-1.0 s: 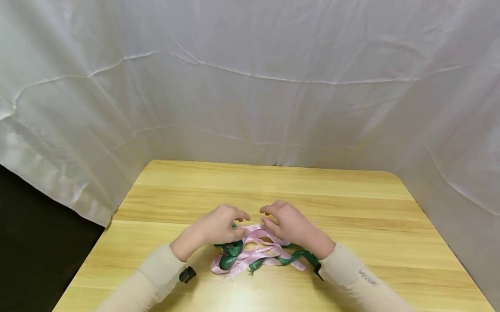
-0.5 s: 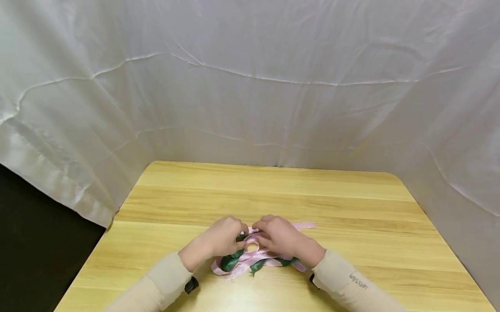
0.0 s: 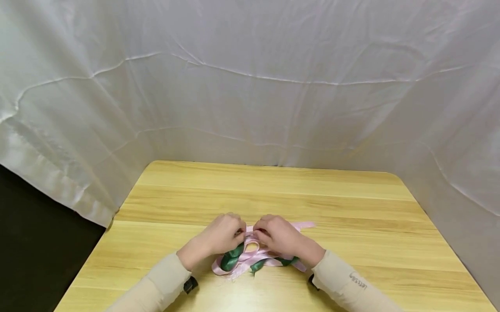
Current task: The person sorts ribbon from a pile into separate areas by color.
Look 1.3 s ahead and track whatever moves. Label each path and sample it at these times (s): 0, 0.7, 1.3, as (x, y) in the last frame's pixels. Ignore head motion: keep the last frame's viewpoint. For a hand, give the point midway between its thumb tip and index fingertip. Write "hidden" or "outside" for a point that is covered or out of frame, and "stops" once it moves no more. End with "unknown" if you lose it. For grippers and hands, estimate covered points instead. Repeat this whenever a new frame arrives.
pink satin ribbon: (250, 229) (255, 202) (257, 185)
left hand: (245, 236) (238, 207) (226, 189)
right hand: (255, 233) (273, 202) (294, 189)

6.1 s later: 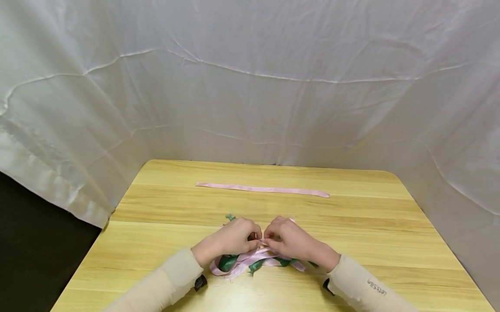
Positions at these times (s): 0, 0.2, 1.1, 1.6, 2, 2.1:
pink satin ribbon: (263, 241) (263, 240) (263, 220) (260, 205) (258, 200) (258, 200)
left hand: (261, 243) (261, 242) (255, 224) (241, 209) (233, 205) (231, 205)
right hand: (266, 242) (266, 238) (273, 222) (287, 206) (296, 199) (299, 198)

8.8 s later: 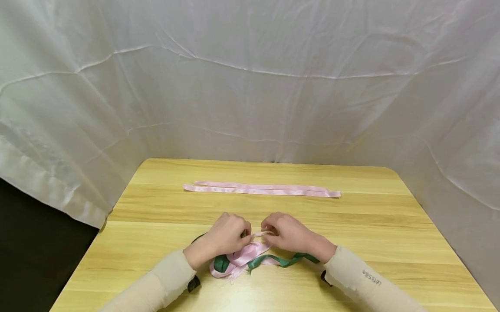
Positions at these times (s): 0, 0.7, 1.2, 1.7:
pink satin ribbon: (258, 234) (259, 216) (260, 206) (260, 198)
left hand: (251, 238) (248, 217) (245, 209) (233, 209)
right hand: (265, 234) (271, 218) (281, 203) (293, 190)

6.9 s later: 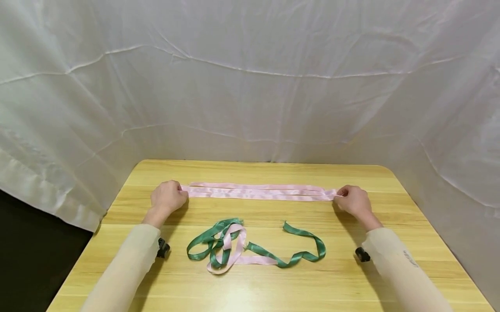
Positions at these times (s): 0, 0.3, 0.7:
left hand: (183, 195) (178, 188) (204, 195)
right hand: (339, 197) (345, 190) (318, 193)

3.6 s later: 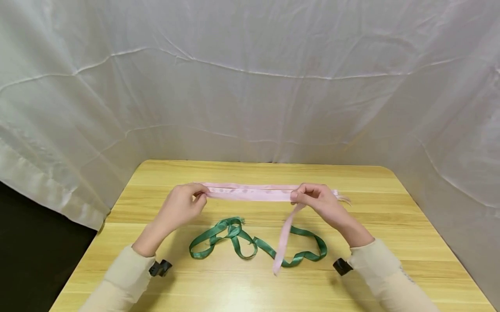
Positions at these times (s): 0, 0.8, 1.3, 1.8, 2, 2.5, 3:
pink satin ribbon: (270, 197) (262, 197) (259, 196) (259, 197) stops
left hand: (208, 195) (193, 192) (189, 191) (188, 192) (190, 195) stops
right hand: (294, 200) (315, 201) (324, 200) (334, 204) stops

